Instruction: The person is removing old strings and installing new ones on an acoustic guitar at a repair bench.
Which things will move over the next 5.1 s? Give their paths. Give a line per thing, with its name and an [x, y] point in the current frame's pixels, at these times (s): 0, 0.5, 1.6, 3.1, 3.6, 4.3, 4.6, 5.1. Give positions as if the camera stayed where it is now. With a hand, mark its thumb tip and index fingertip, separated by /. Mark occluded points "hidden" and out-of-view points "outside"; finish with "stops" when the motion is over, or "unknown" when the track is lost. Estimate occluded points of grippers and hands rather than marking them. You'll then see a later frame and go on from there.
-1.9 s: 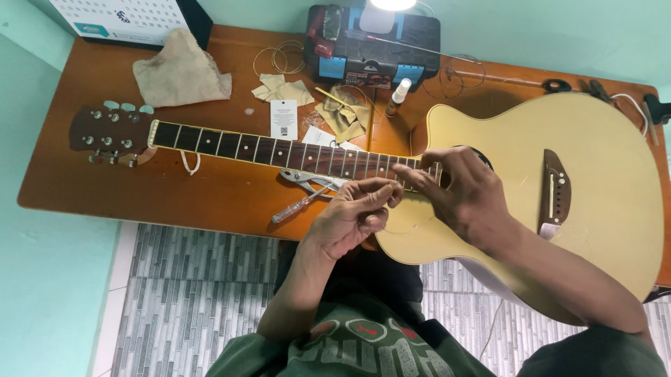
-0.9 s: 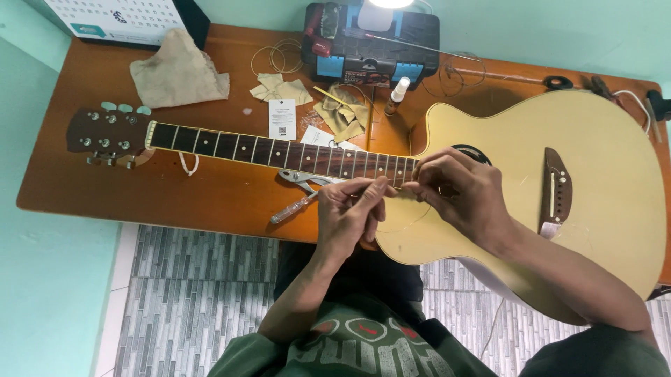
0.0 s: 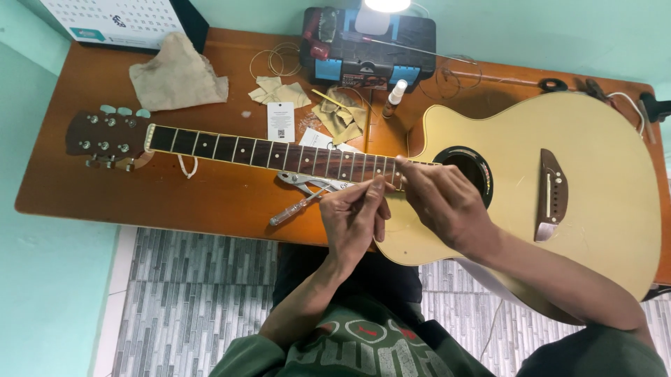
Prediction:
thin metal guitar string: [394, 186] [400, 189] [389, 187] [402, 179] [399, 188] [367, 193] [364, 199] [378, 203]
left hand: [380, 181]/[395, 190] [391, 190]/[399, 200] [382, 185]/[388, 195] [395, 183]/[394, 187] [395, 186]/[392, 188] [337, 169]/[342, 167] [335, 175]/[339, 173] [352, 176]/[353, 177]
right hand: [405, 180]/[398, 160] [408, 191]/[398, 189] [397, 189]/[394, 169] [399, 179]/[402, 172] [411, 187]/[403, 209] [451, 141]/[394, 157] [403, 191]/[384, 178] [415, 194]/[406, 193]

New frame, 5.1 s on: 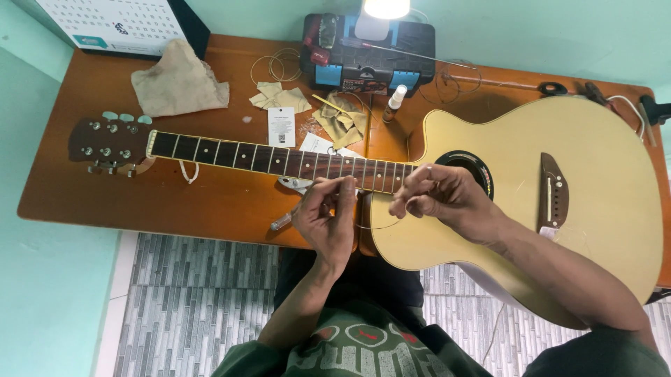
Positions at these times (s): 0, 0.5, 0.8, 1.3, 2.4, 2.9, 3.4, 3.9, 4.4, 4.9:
thin metal guitar string: [377, 209] [389, 211] [388, 187] [395, 182] [392, 196] [411, 210] [443, 170] [445, 149] [447, 162] [368, 181]
left hand: [352, 183]/[353, 184] [367, 183]/[367, 182] [358, 183]/[362, 180] [367, 181]/[368, 172] [377, 187]/[391, 182] [370, 186]/[387, 188] [389, 186]/[407, 168] [352, 194]/[364, 191] [367, 207]/[378, 205] [306, 249]/[317, 241]
right hand: [414, 201]/[405, 200] [405, 215]/[406, 205] [413, 180]/[415, 146] [415, 171]/[412, 163] [394, 211]/[392, 170] [423, 236]/[418, 225] [472, 175]/[477, 170] [528, 94]/[540, 96] [529, 126]/[532, 106] [426, 120]/[423, 108]

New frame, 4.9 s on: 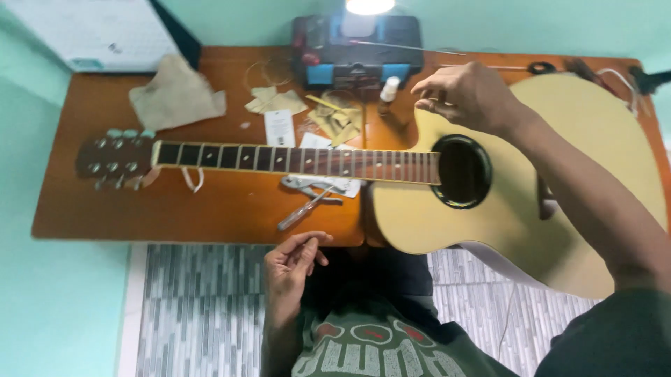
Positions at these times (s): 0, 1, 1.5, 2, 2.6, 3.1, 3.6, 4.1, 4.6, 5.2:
thin metal guitar string: [369, 173] hidden hidden hidden hidden [571, 205] hidden hidden hidden hidden
clear-handled screwdriver: [306, 208] [409, 175] [531, 159] [526, 162] [525, 161] [521, 165] [400, 184] [275, 203] [277, 194] [275, 190]
white bridge pin: [554, 154] [554, 154] [554, 154] [554, 154] [552, 159] [553, 158] [543, 156] hidden hidden [400, 37]
left hand: [315, 243]/[324, 234] [390, 194]/[400, 168] [528, 160]/[528, 157] [519, 168]/[522, 162] [511, 167]/[516, 161] [498, 177]/[515, 160] [511, 172]/[528, 158] [272, 219]/[264, 213] [275, 198]/[274, 193] [274, 194]/[270, 190]
right hand: [420, 109]/[416, 97] [571, 167]/[571, 153] [558, 163]/[557, 154] [556, 163]/[558, 153] [554, 163]/[557, 155] [555, 160]/[556, 153] [550, 162]/[555, 153] [565, 159]/[561, 154] [584, 133]/[592, 128] [405, 37]/[407, 37]

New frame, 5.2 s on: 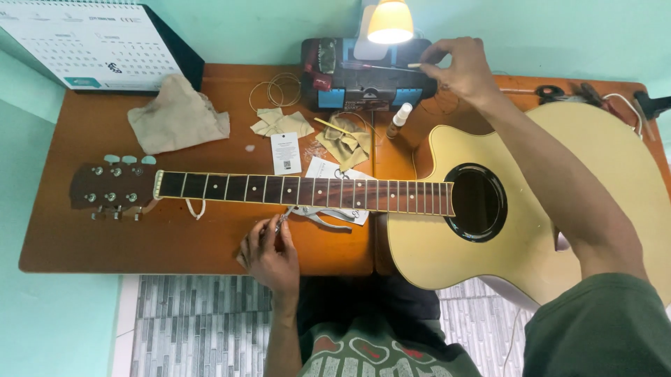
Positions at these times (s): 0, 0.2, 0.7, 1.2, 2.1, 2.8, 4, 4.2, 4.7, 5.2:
thin metal guitar string: hidden hidden hidden hidden [493, 218] [383, 286] [363, 343] [343, 344] [373, 360] [372, 338]
clear-handled screwdriver: [283, 218] [282, 219] [277, 229] stops
left hand: [283, 224]/[279, 219] [284, 224]/[279, 219] [271, 234]/[261, 227] [268, 241]/[262, 231] [385, 242]/[396, 236] [396, 320]/[363, 243] outside outside [354, 376]/[372, 365] [343, 336]/[358, 325]
right hand: [419, 66]/[421, 66] [417, 69]/[422, 69] [555, 135]/[556, 128] [563, 183]/[565, 181] [588, 202]/[593, 207] [393, 274]/[380, 257] [435, 258]/[421, 266] [444, 260]/[432, 258] [402, 376]/[403, 361] [409, 333]/[405, 332]

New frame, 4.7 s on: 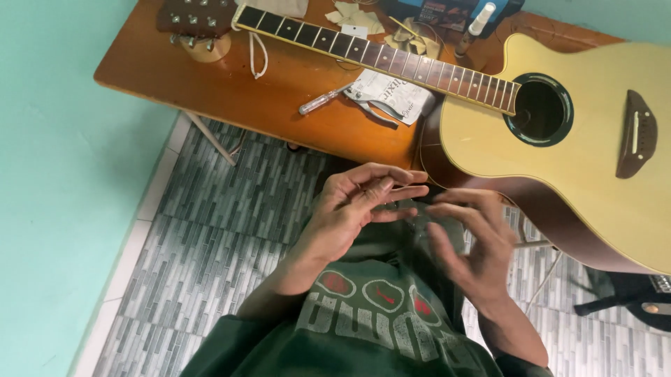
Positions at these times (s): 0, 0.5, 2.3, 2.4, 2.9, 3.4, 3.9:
thin metal guitar string: [409, 188] [407, 188] [516, 116] [539, 130] [439, 168] [440, 152] [413, 141]
left hand: [392, 180]/[411, 179] [380, 170]/[397, 168] [373, 169]/[388, 171] [357, 195]/[377, 195] [407, 166]/[424, 135] [371, 178]/[380, 189] [349, 144]/[377, 134]
right hand: [430, 225]/[435, 212] [446, 193]/[440, 197] outside outside [455, 178]/[455, 179] [526, 140]/[523, 136] [518, 191]/[495, 170]

